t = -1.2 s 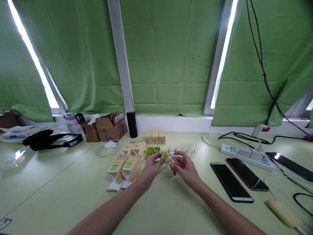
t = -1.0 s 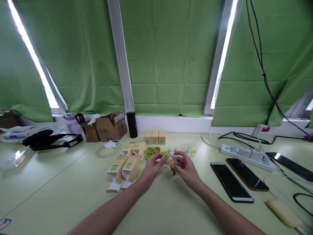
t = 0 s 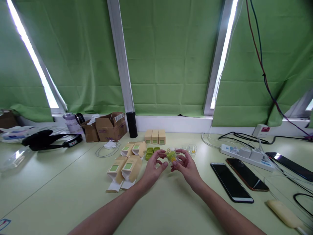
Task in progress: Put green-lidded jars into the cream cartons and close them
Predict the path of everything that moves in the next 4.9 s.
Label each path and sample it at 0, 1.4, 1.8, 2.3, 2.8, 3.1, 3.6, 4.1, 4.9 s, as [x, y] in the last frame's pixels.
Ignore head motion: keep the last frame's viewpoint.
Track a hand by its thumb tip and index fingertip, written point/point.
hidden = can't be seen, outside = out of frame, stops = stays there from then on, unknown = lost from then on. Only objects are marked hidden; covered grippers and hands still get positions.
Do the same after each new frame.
clear jar with green lid: [172, 157] [172, 156] [178, 155] [173, 158] [171, 161] [167, 161] [167, 167] stops
cream carton with green label: [131, 168] [131, 168] [131, 168] [131, 168] [131, 168] [131, 168] [131, 168] [131, 168] [132, 175]
left hand: [169, 162]/[165, 153] [170, 163]/[167, 152] [167, 159]/[165, 153] [170, 163]/[167, 152] [170, 167]/[168, 155] [168, 166]/[168, 156] [170, 172]/[170, 163] [169, 172]/[171, 164] [142, 157]/[137, 154]
right hand: [173, 161]/[176, 152] [176, 159]/[175, 151] [184, 154]/[176, 155] [177, 162]/[179, 149] [174, 168]/[177, 150] [180, 164]/[181, 151] stops

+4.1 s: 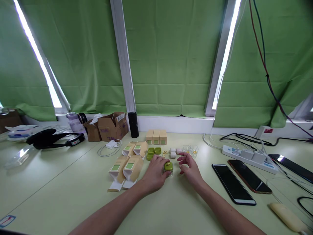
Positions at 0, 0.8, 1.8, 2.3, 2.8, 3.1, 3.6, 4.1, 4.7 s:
cream carton with green label: [133, 168] [133, 174] [155, 162] [172, 158] [176, 156] [173, 151] [171, 165] [169, 164] [167, 153]
left hand: [171, 172]/[172, 164] [143, 157]/[138, 154] [154, 153]/[154, 145] [173, 156]/[169, 146] [174, 161]/[173, 150] [169, 160]/[166, 146] [163, 168]/[167, 171] [167, 170]/[164, 158] [163, 155]/[157, 147]
right hand: [181, 166]/[180, 155] [180, 165]/[180, 156] [173, 167]/[175, 155] [171, 169]/[178, 153] [179, 161]/[185, 149] [181, 163]/[186, 148] [182, 163]/[185, 149] [182, 163]/[183, 150] [179, 167]/[177, 153]

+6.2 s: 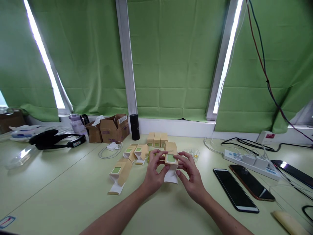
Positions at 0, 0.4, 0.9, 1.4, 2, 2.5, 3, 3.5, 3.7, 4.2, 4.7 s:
left hand: [169, 164]/[168, 153] [170, 165]/[168, 154] [169, 169]/[170, 153] [177, 182]/[171, 151] [171, 170]/[168, 151] [169, 168]/[166, 152] [169, 168]/[166, 153] [171, 167]/[167, 154] [171, 166]/[167, 154] [171, 164]/[167, 154] [170, 163]/[167, 155]

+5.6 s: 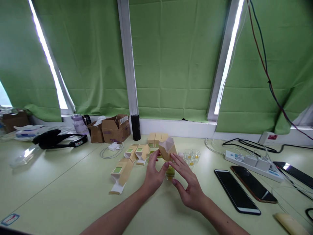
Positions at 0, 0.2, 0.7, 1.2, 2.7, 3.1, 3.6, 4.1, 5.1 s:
clear jar with green lid: [170, 173] [170, 173] [170, 174] [181, 169] [182, 168] [183, 162] [180, 157] [180, 160] [174, 170]
cream carton with green label: [167, 150] [165, 150] [161, 152] [170, 167] [171, 174] [172, 175] [173, 176] [173, 177] [173, 180]
left hand: [167, 161]/[162, 149] [165, 158]/[161, 150] [160, 156]/[157, 151] [167, 170]/[167, 160] [167, 161]/[167, 156] [167, 164]/[167, 156] [164, 169]/[169, 156] stops
right hand: [175, 179]/[170, 162] [174, 180]/[166, 169] [176, 178]/[172, 165] [188, 173]/[183, 161] [186, 173]/[182, 162] [185, 166]/[184, 158] [184, 163]/[186, 153] [183, 165]/[184, 155] [180, 178]/[177, 170]

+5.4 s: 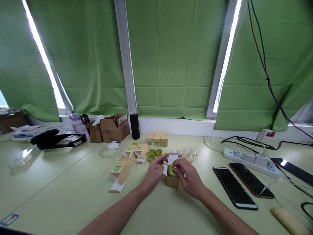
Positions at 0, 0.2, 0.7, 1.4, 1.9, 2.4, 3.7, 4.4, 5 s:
left hand: [163, 169]/[169, 156] [162, 169]/[168, 156] [162, 169]/[168, 156] [163, 169]/[168, 156] [166, 164]/[169, 156] [169, 167]/[170, 157] [169, 169]/[169, 158] [170, 169]/[168, 157] [169, 170]/[170, 168]
right hand: [177, 170]/[175, 170] [177, 169]/[174, 170] [176, 169]/[174, 172] [176, 170]/[173, 175] [184, 159]/[179, 161] [187, 166]/[182, 160] [177, 167]/[178, 160] stops

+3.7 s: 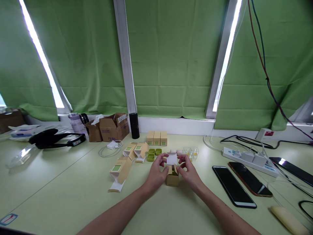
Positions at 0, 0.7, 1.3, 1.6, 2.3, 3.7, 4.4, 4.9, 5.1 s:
left hand: [169, 168]/[169, 157] [169, 168]/[167, 156] [168, 169]/[170, 167] [168, 169]/[169, 167] [162, 157]/[162, 162] [168, 176]/[170, 177] [169, 178]/[170, 179] [165, 165]/[169, 161] [163, 162]/[167, 160]
right hand: [177, 166]/[178, 160] [176, 167]/[177, 159] [176, 167]/[177, 160] [181, 166]/[179, 165] [180, 172]/[178, 172] [180, 177]/[181, 180] [179, 178]/[180, 181] [182, 174]/[179, 171] [183, 166]/[180, 165]

